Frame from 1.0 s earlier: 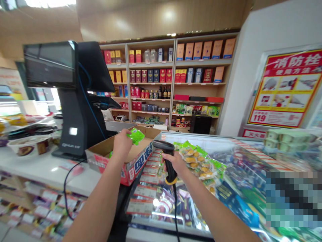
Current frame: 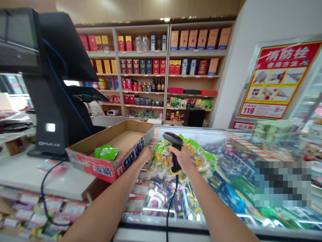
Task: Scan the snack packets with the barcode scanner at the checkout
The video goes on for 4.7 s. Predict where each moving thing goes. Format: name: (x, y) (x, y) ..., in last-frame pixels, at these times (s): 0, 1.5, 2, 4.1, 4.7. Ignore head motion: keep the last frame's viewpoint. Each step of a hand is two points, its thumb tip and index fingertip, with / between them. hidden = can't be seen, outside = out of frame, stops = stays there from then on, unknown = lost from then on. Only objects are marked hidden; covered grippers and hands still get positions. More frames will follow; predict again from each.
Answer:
black handheld barcode scanner: (176, 145) (179, 147) (161, 145) (178, 142) (177, 143)
green snack packet: hidden (159, 146) (138, 135) (104, 152) (104, 152)
right hand: (169, 146)/(170, 153) (173, 151)/(175, 153) (155, 147)/(156, 153) (170, 143)/(171, 150) (170, 143)/(172, 152)

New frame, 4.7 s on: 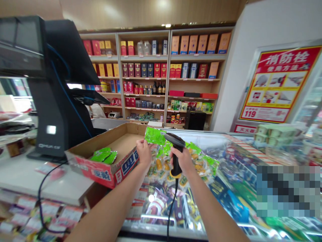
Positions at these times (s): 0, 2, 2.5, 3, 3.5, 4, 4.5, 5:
black handheld barcode scanner: (177, 147) (181, 146) (181, 146) (184, 149) (182, 150) (148, 148) (159, 148) (195, 145)
green snack packet: (155, 136) (97, 155) (97, 155) (97, 155) (97, 155) hidden hidden hidden
green snack packet: hidden hidden (159, 133) (157, 146) (159, 147) (124, 138) (108, 157) (108, 157)
right hand: (170, 147)/(172, 156) (174, 148)/(176, 153) (174, 148)/(176, 154) (179, 154)/(182, 158) (176, 154)/(180, 158) (141, 151)/(145, 159) (153, 150)/(155, 157) (188, 144)/(189, 150)

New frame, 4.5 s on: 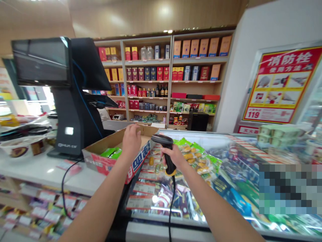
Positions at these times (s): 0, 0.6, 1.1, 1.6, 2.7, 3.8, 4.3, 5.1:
black handheld barcode scanner: (166, 146) (198, 144) (195, 145) (186, 153) (157, 145) (183, 148) (185, 147) (185, 148)
green snack packet: hidden (178, 144) (174, 143) (169, 142) (136, 133) (125, 156) stops
left hand: (139, 132)/(141, 128) (177, 144)/(175, 144) unknown
right hand: (160, 148)/(162, 154) (192, 143)/(193, 149) (189, 147)/(190, 152) (181, 159)/(184, 160) (151, 148)/(155, 153) (177, 151)/(180, 156) (180, 151)/(182, 155) (180, 153)/(183, 155)

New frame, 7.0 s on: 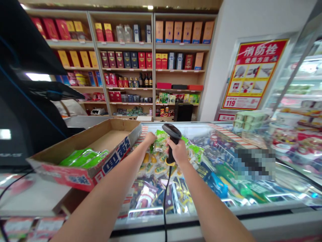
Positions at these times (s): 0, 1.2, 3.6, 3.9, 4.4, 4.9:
black handheld barcode scanner: (173, 137) (166, 143) (167, 140) (168, 140) (166, 142) (167, 143)
green snack packet: (155, 144) (141, 142) (96, 158) stops
green snack packet: hidden hidden hidden (146, 136) (148, 143) (144, 138)
left hand: (155, 135)/(154, 135) (145, 148)/(145, 147) unknown
right hand: (166, 138)/(168, 143) (160, 150)/(163, 153) (161, 144)/(162, 147) (161, 143)/(162, 148) (159, 147)/(161, 150) (160, 145)/(163, 152)

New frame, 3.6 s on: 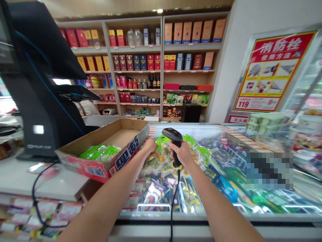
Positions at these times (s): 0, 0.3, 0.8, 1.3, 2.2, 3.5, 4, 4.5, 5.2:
black handheld barcode scanner: (175, 140) (175, 140) (173, 142) (174, 143) (158, 142) (179, 142) (177, 142) (178, 142) (176, 144)
green snack packet: hidden (154, 136) (156, 142) (152, 137) (132, 124) (107, 154) stops
green snack packet: hidden hidden hidden hidden hidden hidden (155, 146) (152, 138) (152, 139)
right hand: (169, 143)/(170, 147) (169, 143)/(170, 147) (167, 146)/(169, 149) (168, 145)/(171, 152) (151, 145)/(154, 151) (172, 144)/(174, 149) (171, 146)/(172, 150) (171, 146)/(173, 151) (171, 149)/(173, 155)

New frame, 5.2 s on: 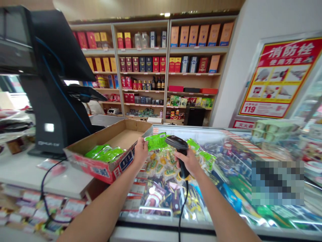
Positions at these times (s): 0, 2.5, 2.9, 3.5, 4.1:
black handheld barcode scanner: (180, 149) (185, 144) (181, 146) (178, 150) (166, 151)
green snack packet: (156, 141) (111, 152) stops
green snack packet: hidden hidden (153, 143) (154, 144) (144, 135)
right hand: (174, 152)/(176, 159) (178, 145)/(179, 151) (175, 149)/(177, 155) (173, 153)/(176, 159) (160, 154)/(162, 160)

